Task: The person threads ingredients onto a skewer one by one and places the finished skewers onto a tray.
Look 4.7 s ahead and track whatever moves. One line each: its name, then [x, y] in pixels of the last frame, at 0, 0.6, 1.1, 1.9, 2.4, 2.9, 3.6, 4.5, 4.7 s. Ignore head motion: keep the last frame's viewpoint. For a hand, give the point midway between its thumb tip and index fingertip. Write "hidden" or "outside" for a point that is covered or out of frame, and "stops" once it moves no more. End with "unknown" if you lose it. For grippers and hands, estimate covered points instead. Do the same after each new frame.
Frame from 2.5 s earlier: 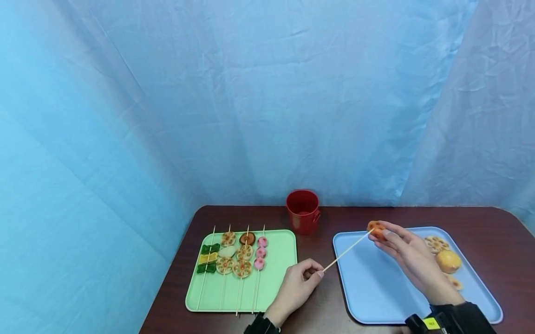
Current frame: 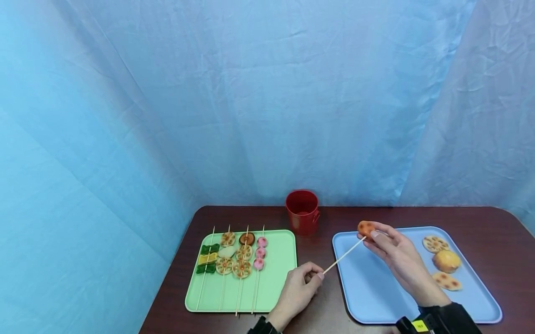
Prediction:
wooden skewer: [345, 254] [350, 248] [352, 244] [343, 242] [339, 242] [334, 241] stops
orange grilled chicken wing: [367, 230] [355, 237] [345, 247] [331, 255] [326, 256] [321, 255] stops
left hand: [325, 275] [332, 271] [337, 269] [332, 265] [327, 265] [322, 264] stops
right hand: [371, 226] [358, 232] [347, 244] [348, 245] [398, 242] [433, 263] [447, 285] [447, 288] [444, 278]

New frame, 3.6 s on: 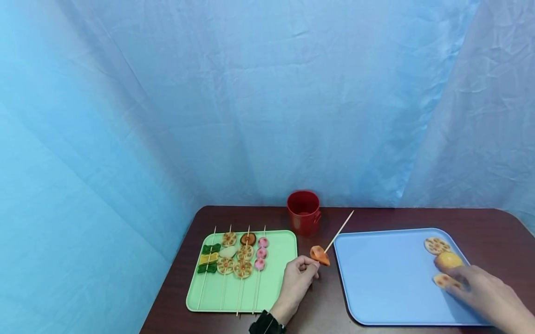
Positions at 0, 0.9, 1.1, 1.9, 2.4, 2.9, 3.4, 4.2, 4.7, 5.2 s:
wooden skewer: [332, 241] [332, 242] [332, 242] [333, 243] [339, 246] [347, 250] stops
orange grilled chicken wing: [319, 255] [319, 255] [320, 256] [320, 257] [323, 260] [329, 264] stops
half lotus root slice: [446, 282] [447, 284] [444, 277] [415, 247] [396, 232] [386, 227] [382, 226] [376, 227] [359, 238] [347, 247]
left hand: [321, 264] [321, 265] [321, 265] [321, 266] [324, 269] [329, 274] stops
right hand: [449, 287] [449, 290] [446, 280] [417, 246] [398, 233] [388, 225] [383, 224] [377, 226] [361, 238] [349, 247]

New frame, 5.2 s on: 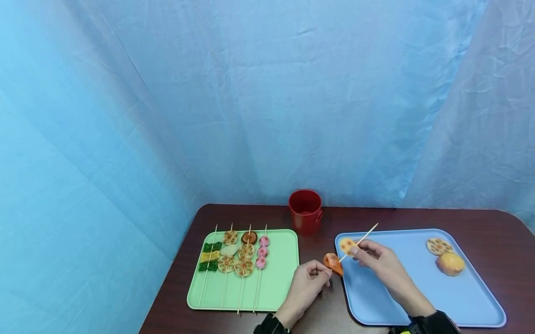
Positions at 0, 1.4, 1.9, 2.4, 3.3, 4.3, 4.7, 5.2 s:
wooden skewer: [350, 250] [343, 246] [340, 245] [340, 246] [339, 245] [339, 246] stops
half lotus root slice: [349, 247] [337, 249] stops
round yellow food piece: [451, 264] [451, 264] [451, 264] [451, 264] [450, 264] [440, 249] [424, 244] [399, 242]
left hand: [333, 273] [327, 269] stops
right hand: [351, 247] [399, 242] [440, 242] [458, 256] [451, 266] [441, 244] [424, 236] [402, 234]

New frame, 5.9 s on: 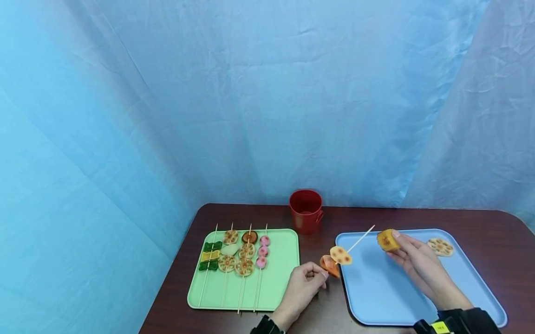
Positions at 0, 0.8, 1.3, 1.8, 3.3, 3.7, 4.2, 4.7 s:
round yellow food piece: [389, 240] [386, 233] [385, 232] [374, 240] [353, 248] [351, 247] stops
right hand: [392, 232] [389, 223] [384, 223] [373, 232] [396, 232] [424, 231] [436, 239] [439, 243]

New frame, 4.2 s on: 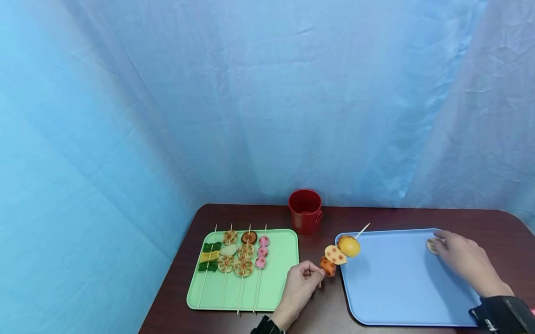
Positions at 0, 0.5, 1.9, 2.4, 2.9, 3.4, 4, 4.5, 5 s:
wooden skewer: [344, 249] [343, 249] [345, 250] [348, 253] [351, 257] [352, 257] [354, 255] stops
half lotus root slice: [335, 255] [335, 256] [337, 256] [339, 259] [341, 262] [342, 262] [345, 261] [344, 260] [345, 256]
round yellow food piece: [349, 246] [348, 246] [350, 247] [353, 250] [356, 254] [356, 254] [360, 252] [358, 251] [359, 247]
round lotus root slice: [434, 246] [434, 245] [421, 239] [405, 236] [391, 231] [387, 230] [389, 226] [383, 227] [373, 233]
right hand: [435, 239] [438, 243] [419, 231] [405, 228] [390, 223] [386, 221] [387, 216] [384, 219] [375, 227]

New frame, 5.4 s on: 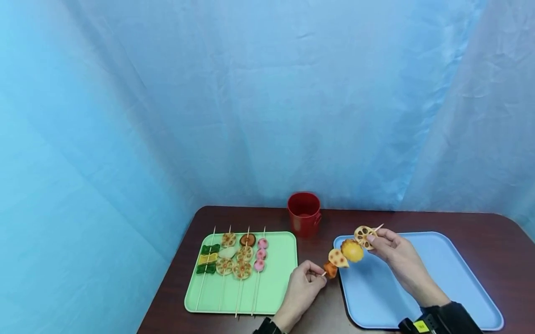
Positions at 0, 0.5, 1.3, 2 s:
wooden skewer: [349, 252] [345, 251] [324, 247] [279, 260]
orange grilled chicken wing: [330, 269] [327, 269] [311, 269] [277, 275]
half lotus root slice: [338, 259] [334, 260] [317, 259] [281, 260]
round yellow food piece: [352, 250] [347, 250] [326, 245] [282, 247]
round lotus root slice: [365, 238] [360, 236] [336, 228] [284, 231]
left hand: [328, 274] [321, 275] [306, 276] [278, 287]

